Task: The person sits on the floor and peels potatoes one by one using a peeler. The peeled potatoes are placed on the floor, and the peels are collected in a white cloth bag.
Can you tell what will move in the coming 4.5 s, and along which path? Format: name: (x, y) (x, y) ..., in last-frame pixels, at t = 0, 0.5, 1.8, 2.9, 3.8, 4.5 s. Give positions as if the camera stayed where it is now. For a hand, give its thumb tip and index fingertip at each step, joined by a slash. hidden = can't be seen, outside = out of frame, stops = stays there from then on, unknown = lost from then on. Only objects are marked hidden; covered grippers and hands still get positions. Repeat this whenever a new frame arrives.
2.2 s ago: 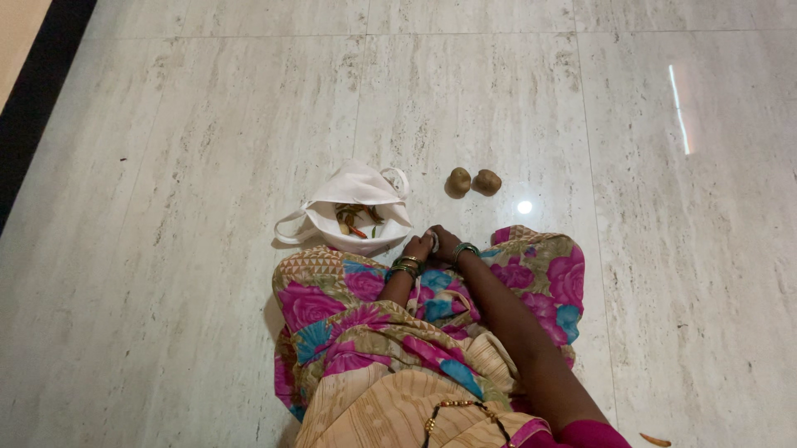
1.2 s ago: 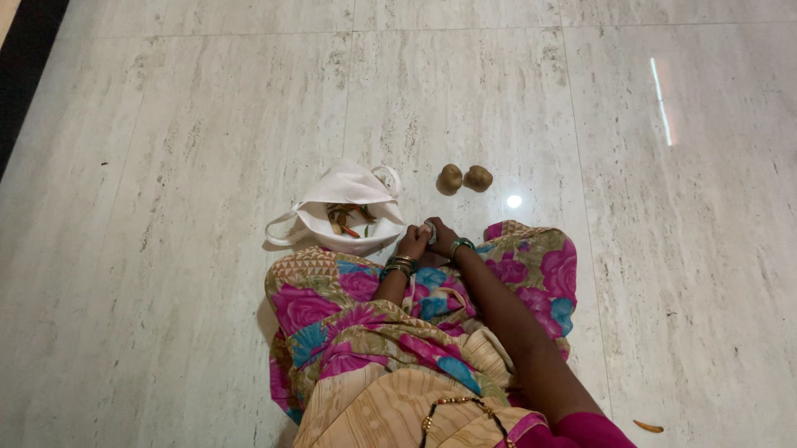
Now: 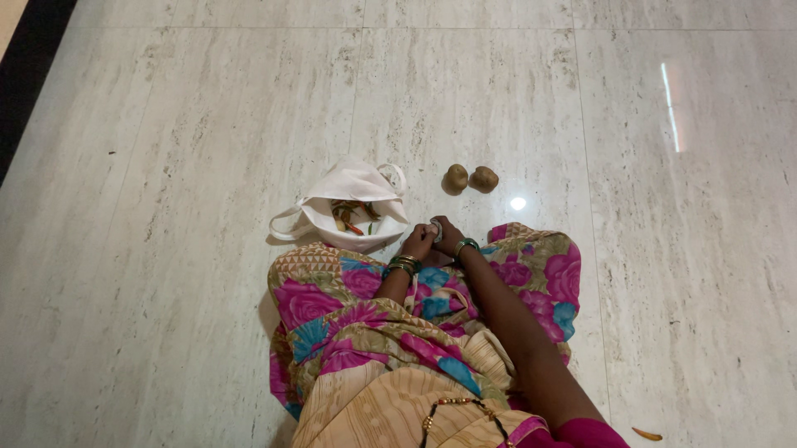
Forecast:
left hand: (436, 225)/(427, 224) (435, 225)/(418, 223) (420, 214)/(420, 227) (432, 219)/(432, 224) stops
right hand: (420, 242)/(430, 214) (418, 244)/(426, 219) (426, 219)/(420, 216) (431, 214)/(420, 215) (418, 249)/(418, 219) (417, 246)/(424, 221)

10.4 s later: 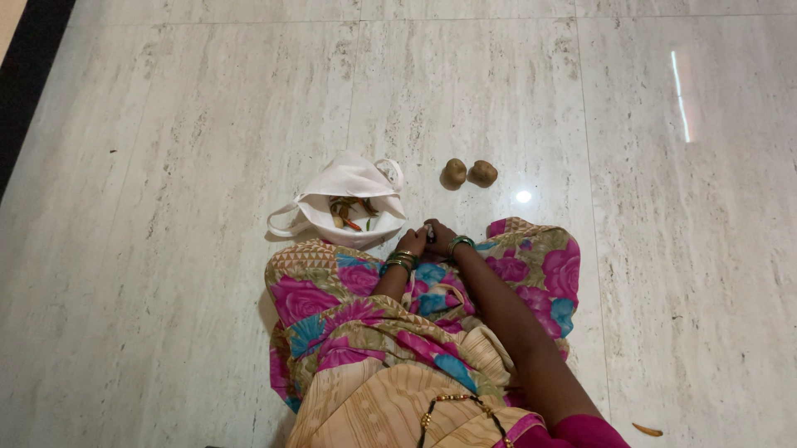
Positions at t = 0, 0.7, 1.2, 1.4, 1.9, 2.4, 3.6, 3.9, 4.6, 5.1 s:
small grey cloth: (430, 231) (432, 228) (431, 231) (435, 227) (432, 230) (431, 232) (434, 230) (447, 201) (444, 168) (444, 166)
left hand: (430, 223)/(418, 232) (431, 220)/(419, 219) (431, 220)/(420, 229) (434, 221)/(421, 216) (432, 222)/(423, 226) (431, 220)/(422, 230) (422, 213)/(414, 219) (423, 213)/(415, 218) (439, 230)/(430, 235) (440, 228)/(430, 236)
right hand: (416, 244)/(421, 216) (416, 243)/(422, 217) (416, 245)/(421, 219) (418, 238)/(427, 216) (418, 242)/(426, 218) (417, 244)/(422, 218) (423, 238)/(428, 218) (440, 201)/(442, 190) (451, 175)/(458, 163) (465, 178)/(457, 158)

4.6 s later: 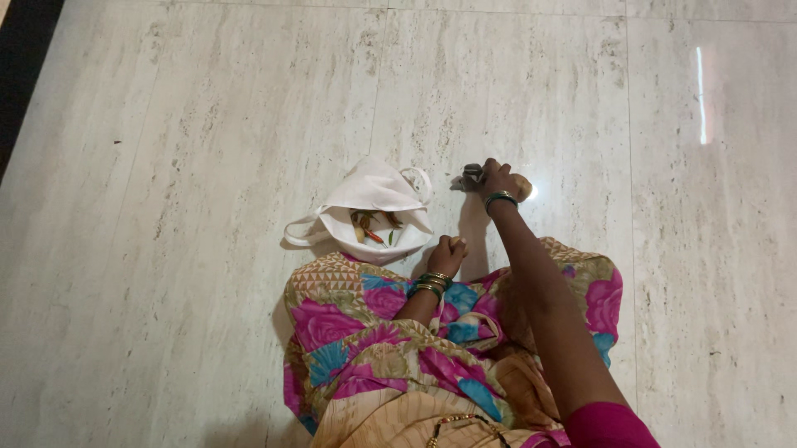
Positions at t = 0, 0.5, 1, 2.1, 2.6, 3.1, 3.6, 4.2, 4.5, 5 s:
small grey cloth: (473, 174) (473, 172) (473, 172) (473, 172) (474, 168) (485, 229) (506, 221) (511, 222) (521, 210) (515, 208)
small pinkish onion: (456, 243) (460, 243) (457, 244) (457, 247) (453, 245) (461, 230) (460, 191) (472, 181) stops
brown potato: (489, 171) (491, 167) (551, 159) (547, 175) stops
left hand: (464, 240)/(453, 243) (465, 239)/(453, 243) (462, 237)/(449, 242) (463, 238)/(448, 243) (461, 242)/(447, 243) (470, 233)/(456, 216) (468, 192)/(454, 176) (449, 218)/(440, 209) (367, 185)/(361, 183) (375, 197)/(374, 200)
right hand: (480, 180)/(488, 167) (494, 184)/(487, 161) (544, 167)/(562, 150) (479, 188)/(489, 163) (460, 192)/(456, 170) (490, 234)/(487, 216) (515, 221)/(516, 211) (515, 214)/(513, 216) (513, 206)/(524, 210) (519, 204)/(522, 193)

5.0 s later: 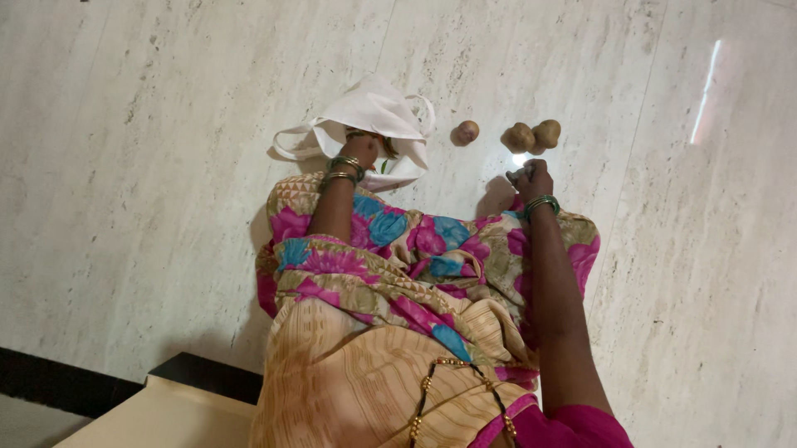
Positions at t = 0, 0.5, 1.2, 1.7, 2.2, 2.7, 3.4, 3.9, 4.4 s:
small grey cloth: (518, 175) (523, 193) (520, 185) (519, 185) (496, 194) (460, 201) (466, 198) (446, 207) (447, 201)
left hand: (376, 144)/(374, 147) (379, 162)/(372, 157) (377, 164)/(372, 148) (381, 160)/(370, 143) (436, 193)/(442, 186) (452, 191)/(453, 188) (467, 198)/(460, 192) (443, 185)/(450, 195) (440, 182)/(445, 181)
right hand: (522, 172)/(528, 161) (524, 187)/(525, 174) (520, 183)/(519, 172) (524, 183)/(519, 167) (498, 194)/(489, 180) (457, 202)/(454, 188) (467, 197)/(462, 185) (453, 205)/(448, 194) (455, 203)/(453, 191)

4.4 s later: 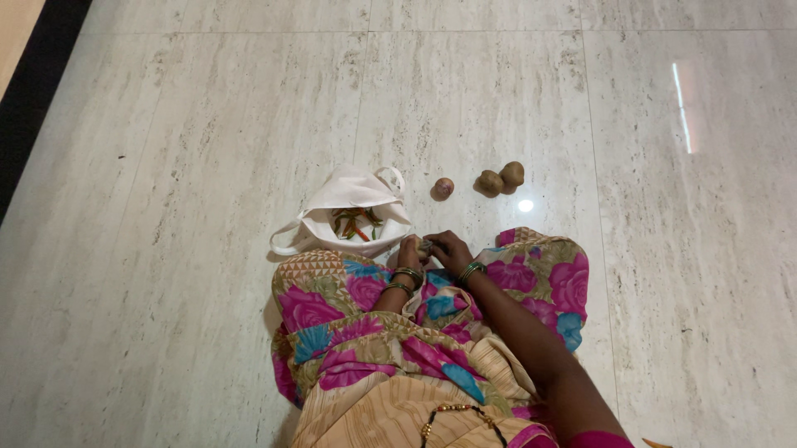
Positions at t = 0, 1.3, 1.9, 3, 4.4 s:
small grey cloth: (425, 245) (437, 235) (426, 245) (422, 246) (438, 233)

